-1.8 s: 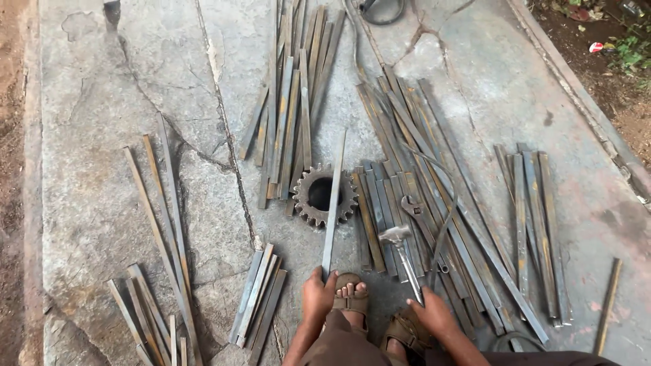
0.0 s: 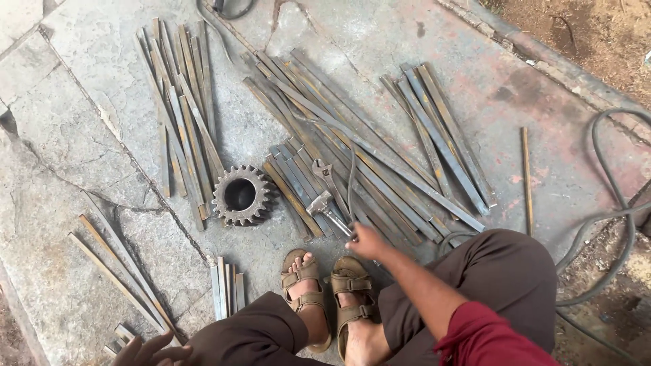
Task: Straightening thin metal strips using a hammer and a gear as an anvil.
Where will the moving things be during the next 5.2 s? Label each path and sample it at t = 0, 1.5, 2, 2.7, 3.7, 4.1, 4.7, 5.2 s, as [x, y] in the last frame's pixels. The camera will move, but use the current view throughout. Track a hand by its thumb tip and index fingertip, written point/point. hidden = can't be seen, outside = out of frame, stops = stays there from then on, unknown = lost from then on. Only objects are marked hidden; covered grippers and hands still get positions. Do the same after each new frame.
steel hammer: [331, 213] [353, 208] [353, 208] [353, 208] [371, 225] [381, 229] [356, 199] [298, 207]
rusty flat metal strip: hidden hidden [369, 157] [311, 193] [232, 202] [229, 207] [259, 203] [258, 185]
left hand: outside/[142, 332] [157, 348]/[132, 330] [159, 348]/[131, 330] unknown
right hand: [349, 242]/[353, 225] [392, 225]/[399, 213] [390, 190]/[390, 197] [316, 239]/[320, 241] [374, 271]/[375, 257] [395, 278]/[393, 254] [365, 268]/[366, 262] [310, 244]/[316, 233]

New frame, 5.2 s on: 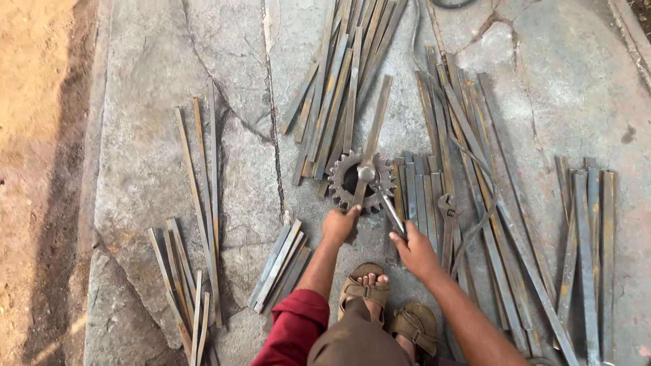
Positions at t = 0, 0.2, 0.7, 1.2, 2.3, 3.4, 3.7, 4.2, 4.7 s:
steel hammer: [380, 193] [383, 167] [440, 230] [421, 274] [389, 188] [378, 165] [379, 169] [417, 207] [424, 245]
rusty flat metal strip: [370, 155] [367, 172] [368, 170] [386, 166] [371, 171] [352, 226] [352, 238] [361, 209] [389, 176]
left hand: [359, 206]/[354, 220] [357, 222]/[349, 234] [356, 225]/[353, 235] [383, 170]/[398, 172] [351, 230]/[351, 233] [329, 291]/[335, 297] [328, 298]/[331, 304] [351, 262]/[350, 254] [387, 178]/[400, 190]
right hand: [392, 234]/[400, 229] [392, 218]/[401, 209] [420, 283]/[422, 285] [423, 321]/[431, 322] [401, 231]/[408, 228] [395, 204]/[408, 211] [391, 201]/[402, 207] [418, 247]/[428, 252] [429, 287]/[439, 289]

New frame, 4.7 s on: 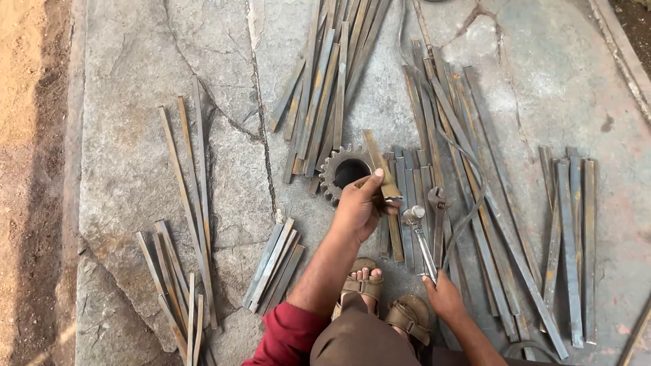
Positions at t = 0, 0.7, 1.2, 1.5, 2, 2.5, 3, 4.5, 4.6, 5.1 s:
steel hammer: [420, 237] [422, 239] [433, 227] [517, 216] [432, 154] [452, 175] [388, 161] [438, 254] stops
rusty flat metal strip: [380, 169] [381, 166] [364, 164] [366, 151] [368, 158] [358, 195] [346, 232] [384, 177] [386, 201] [376, 158]
left hand: [378, 170]/[391, 182] [380, 174]/[392, 182] [358, 216]/[359, 223] [356, 206]/[350, 216] [357, 211]/[349, 221] [339, 245]/[344, 265] [326, 298]/[323, 312] [382, 254]/[374, 244] [387, 250]/[394, 247] [381, 173]/[389, 175]
right hand: [425, 277]/[435, 279] [428, 279]/[438, 279] [443, 285]/[446, 289] [445, 244]/[447, 236] [413, 205]/[420, 201] [432, 233]/[437, 234] [395, 206]/[406, 206] [393, 226]/[397, 224] [381, 205]/[382, 209] [426, 267]/[447, 255]

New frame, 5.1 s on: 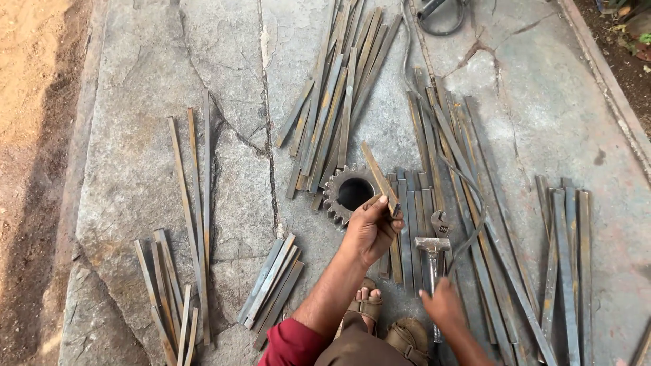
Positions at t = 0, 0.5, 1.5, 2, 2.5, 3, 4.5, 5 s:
steel hammer: [433, 264] [436, 266] [396, 192] [394, 201] [533, 126] [378, 161] [430, 284] [431, 276]
rusty flat metal strip: [380, 181] [383, 181] [355, 209] [339, 248] [344, 237] [339, 236] [365, 209] [391, 180]
left hand: [384, 196]/[392, 197] [382, 196]/[393, 197] [338, 264]/[341, 280] [322, 305]/[322, 317] [321, 301]/[329, 316] [314, 301]/[324, 322] [360, 238]/[365, 236] [390, 188]/[405, 191]
right hand: [421, 290]/[441, 279] [429, 317]/[446, 297] [390, 237]/[403, 232] [393, 230]/[403, 229] [451, 197]/[452, 196] [377, 204]/[381, 212] [418, 320]/[421, 326] [421, 322]/[425, 327]

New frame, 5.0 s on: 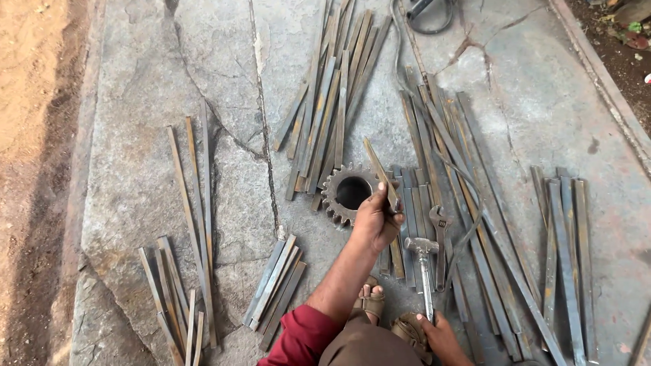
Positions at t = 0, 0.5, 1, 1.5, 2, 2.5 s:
steel hammer: [424, 267] [423, 270] [418, 225] [360, 207] [368, 200] [406, 254]
rusty flat metal strip: [381, 176] [380, 177] [356, 184] [348, 188] [358, 204] [369, 196]
left hand: [381, 184]/[396, 186] [377, 182]/[393, 184] [345, 235]/[350, 243] [334, 239]/[327, 245] [335, 255]/[330, 263] [351, 257]/[351, 261]
right hand: [419, 316]/[423, 321] [415, 315]/[418, 322] [425, 285]/[425, 280] [380, 244]/[390, 236] [376, 242]/[386, 237] [397, 297]/[413, 289]

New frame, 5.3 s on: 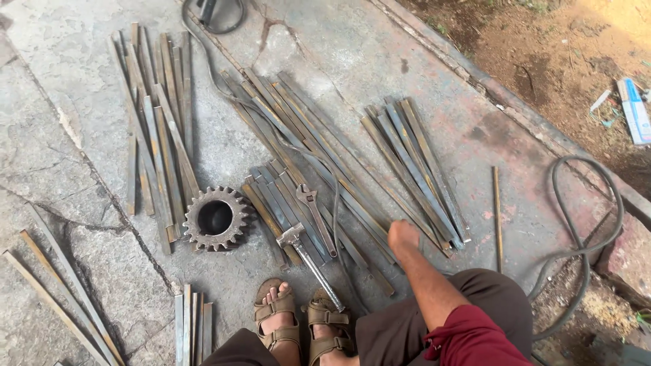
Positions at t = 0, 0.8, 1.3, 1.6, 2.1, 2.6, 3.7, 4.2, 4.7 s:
steel hammer: [304, 257] [304, 257] [304, 257] [304, 257] [304, 257] [323, 255] [311, 263] [241, 198] [230, 223]
rusty flat metal strip: hidden hidden [349, 182] [278, 209] [222, 212] [219, 204] [226, 203] [246, 214] [242, 225]
right hand: [397, 230]/[397, 229] [381, 230]/[390, 215] [356, 216]/[364, 223] [300, 257]/[304, 262] [304, 256]/[314, 251] [353, 291]/[360, 278] [333, 285]/[341, 284] [312, 248]/[317, 240] [283, 239]/[291, 230]

